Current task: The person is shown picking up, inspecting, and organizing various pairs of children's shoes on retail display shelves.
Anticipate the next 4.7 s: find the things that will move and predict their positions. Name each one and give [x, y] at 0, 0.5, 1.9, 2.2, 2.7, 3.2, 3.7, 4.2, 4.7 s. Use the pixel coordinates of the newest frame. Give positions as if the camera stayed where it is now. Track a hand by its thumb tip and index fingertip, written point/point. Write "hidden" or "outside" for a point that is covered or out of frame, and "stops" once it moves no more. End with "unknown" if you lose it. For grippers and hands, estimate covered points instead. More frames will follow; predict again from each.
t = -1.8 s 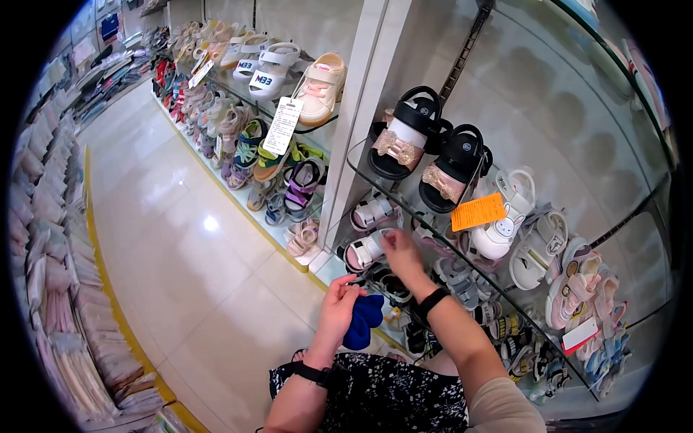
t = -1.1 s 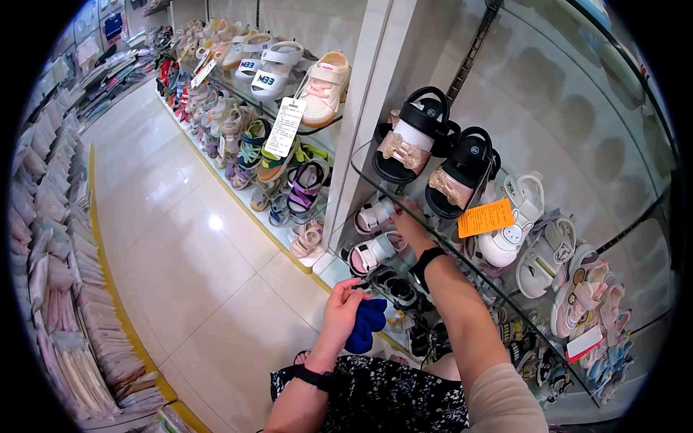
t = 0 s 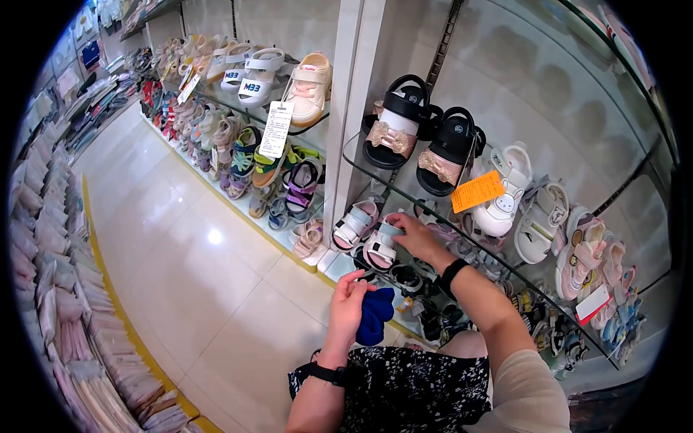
blue cloth: [375, 315] [376, 315] [383, 316] [403, 324] [373, 320] [359, 322] [362, 321] [365, 319] [383, 323]
pink and white strap sandal: [382, 244] [440, 272] stops
pink and white strap sandal: [355, 224] [356, 224] [415, 256] [415, 256] [415, 256] [388, 217] [376, 207] [370, 208] [392, 207]
pink and white strap sandal: hidden hidden hidden [421, 267] [373, 256] [359, 258] [365, 259] [367, 257] [379, 261]
left hand: [363, 282]/[363, 273] [365, 281]/[366, 272] [377, 282]/[378, 275] [402, 282]/[405, 280] [361, 285]/[365, 277] [348, 287]/[352, 279] [353, 286]/[357, 280] [356, 284]/[361, 278] [373, 289]/[372, 281]
right hand: [395, 239]/[392, 220] [388, 226]/[380, 212] [492, 225]/[500, 214] [438, 267]/[437, 256] [425, 240]/[424, 235] [382, 226]/[388, 221] [398, 196]/[396, 200] [385, 204]/[389, 204] [390, 259]/[398, 228]

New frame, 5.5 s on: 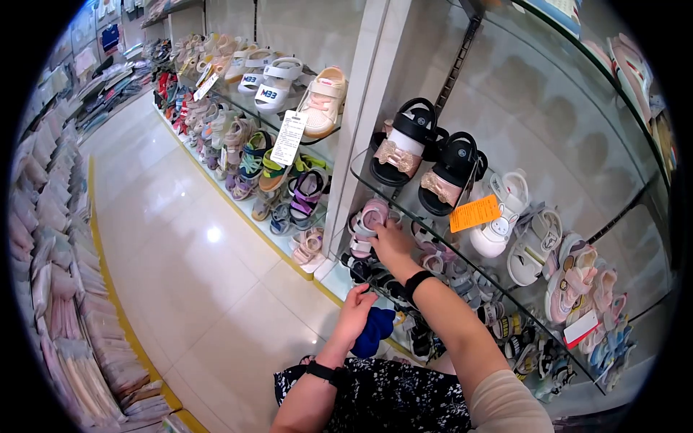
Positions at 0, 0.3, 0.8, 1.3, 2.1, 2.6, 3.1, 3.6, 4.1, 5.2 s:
blue cloth: [374, 331] [376, 332] [375, 334] [370, 333] [376, 334] [376, 337] [374, 334] [380, 326] [479, 375] [496, 375]
pink and white strap sandal: [433, 266] [433, 266] [433, 266] [433, 266] [433, 266] [428, 304] [414, 267] stops
pink and white strap sandal: [424, 234] [424, 234] [424, 234] [423, 238] [405, 245] stops
black sandal with white straps: hidden hidden hidden hidden hidden hidden hidden hidden [517, 365] [492, 355]
left hand: [371, 296]/[369, 286] [374, 296]/[373, 287] [375, 298]/[376, 290] [370, 298]/[372, 292] [375, 299]/[377, 292] [376, 300]/[377, 293] [374, 299]/[377, 292] [371, 291]/[373, 287] [479, 359]/[483, 345] [492, 322]/[496, 313]
right hand: [372, 242]/[377, 231] [370, 244]/[375, 229] [449, 241]/[454, 237] [441, 245]/[447, 240] [428, 246]/[428, 241] [430, 297]/[433, 285] [418, 273]/[423, 260] [414, 308]/[418, 280] [477, 389]/[493, 360] [498, 380]/[503, 367]

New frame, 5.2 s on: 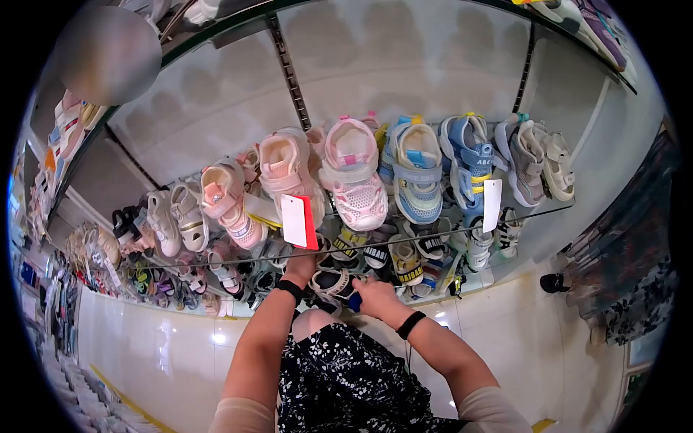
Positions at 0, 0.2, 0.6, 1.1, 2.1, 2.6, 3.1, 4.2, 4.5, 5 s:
blue cloth: [356, 300] [386, 313] [428, 265] [454, 306] [254, 329] [271, 336] [282, 307] [255, 347] [245, 265] [269, 274]
grey and white sandal: [276, 254] [276, 254] [276, 254] [268, 253] [239, 340] [255, 351] [251, 342] [220, 314] [231, 308] [236, 302]
black sandal with white straps: [334, 286] [360, 278] [439, 231] [429, 232] stops
black sandal with white straps: [314, 249] [317, 251] [378, 243] [367, 254] [367, 254] [367, 254] [367, 254] [367, 254] hidden hidden
left hand: [317, 256]/[317, 246] [318, 254]/[317, 248] [377, 239]/[376, 221] [269, 252]/[263, 249] [238, 343]/[243, 346] [256, 346]/[261, 349] [237, 343]/[245, 342] [196, 317]/[209, 321] [209, 314]/[219, 316] [211, 308]/[222, 308]
right hand: [365, 302]/[359, 287] [388, 311]/[387, 290] [441, 247]/[458, 219] [468, 298]/[469, 287] [268, 341]/[267, 305] [289, 340]/[281, 317] [297, 294]/[295, 286] [255, 325]/[256, 319] [248, 264]/[254, 245] [284, 291]/[271, 273]

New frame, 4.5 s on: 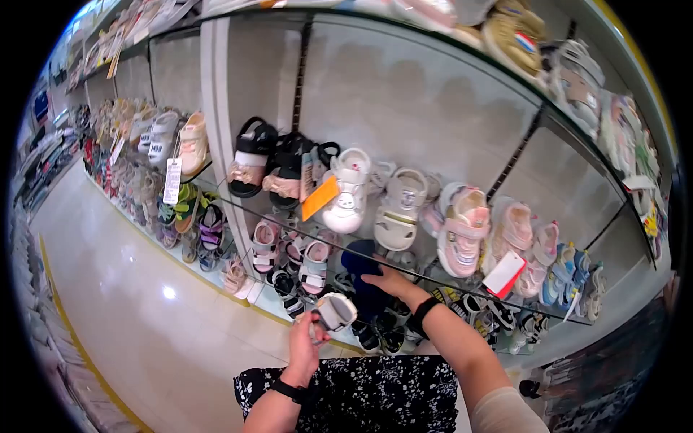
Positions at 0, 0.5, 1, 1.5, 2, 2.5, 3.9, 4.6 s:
blue cloth: [365, 276] [377, 295] [417, 295] [393, 317] [422, 304] [418, 315] [424, 313] [385, 300]
grey and white sandal: [332, 314] [345, 305] [353, 314] [365, 305] [364, 314] [364, 315] [319, 319] [335, 318]
grey and white sandal: [395, 259] [395, 259] [395, 259] [395, 259] [395, 259] [391, 261] [346, 325] [356, 341]
left hand: [305, 311]/[317, 318] [309, 305]/[324, 311] [316, 308]/[330, 316] [328, 304]/[340, 309] [327, 307]/[338, 313] [343, 312]/[346, 316] [338, 317]/[339, 312] [354, 330]/[355, 321]
right hand: [363, 275]/[368, 258] [374, 315]/[368, 292] [415, 293]/[418, 277] [381, 334]/[372, 315] [423, 322]/[418, 305] [412, 266]/[412, 257] [448, 316]/[449, 315] [394, 316]/[389, 306]

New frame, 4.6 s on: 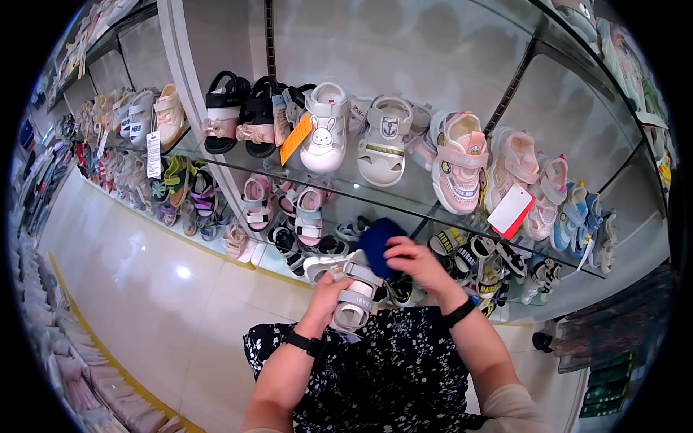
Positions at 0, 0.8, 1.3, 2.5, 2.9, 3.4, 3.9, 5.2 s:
blue cloth: [381, 245] [368, 253] [368, 264] [375, 265] [403, 273] [346, 285] [374, 276] [380, 270]
grey and white sandal: [326, 267] [328, 268] [331, 270] [332, 274] [338, 283] [357, 306] [362, 293] [367, 287]
grey and white sandal: [356, 292] [359, 301] [359, 309] [351, 307] [351, 330] [365, 338] [368, 334] [372, 339]
left hand: [352, 280]/[354, 271] [353, 286]/[354, 275] [359, 290]/[358, 279] [346, 290]/[350, 280] [359, 313]/[351, 312] [373, 330]/[367, 327] [377, 326]/[368, 322] [379, 322]/[379, 313]
right hand: [393, 262]/[386, 252] [383, 249]/[386, 242] [371, 271]/[371, 255] [376, 277]/[376, 256] [419, 259]/[410, 250] [355, 294]/[338, 284] [371, 262]/[372, 259] [374, 260]/[372, 252]

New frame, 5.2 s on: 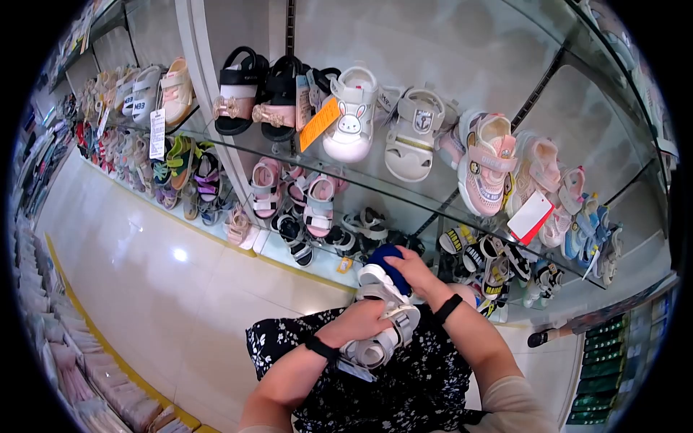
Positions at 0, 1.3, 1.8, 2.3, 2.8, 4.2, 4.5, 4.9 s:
blue cloth: [390, 265] [402, 266] [405, 268] [405, 268] [405, 268] [372, 232] [374, 233] [380, 249]
grey and white sandal: [379, 284] [321, 257] [313, 267] [307, 271] [305, 269] [313, 269] [309, 269] [306, 270]
grey and white sandal: [382, 338] [345, 275] [346, 272] [345, 272] [345, 275] [352, 280] [348, 279] [346, 278]
black and yellow lettered sandal: [456, 239] [456, 239] [456, 241] [405, 220] [365, 207] [356, 184] stops
left hand: [390, 320]/[389, 311] [336, 258]/[346, 252] [329, 259]/[343, 254] [329, 260]/[337, 256] [327, 261]/[332, 259] [339, 265]/[344, 261] [335, 265]/[339, 262] [333, 264]/[335, 260]
right hand: [387, 256]/[384, 247] [414, 283]/[409, 265] [461, 230]/[464, 228] [414, 211]/[417, 207] [387, 194]/[392, 191] [364, 216]/[364, 206] [358, 219]/[356, 209] [367, 223]/[360, 217]

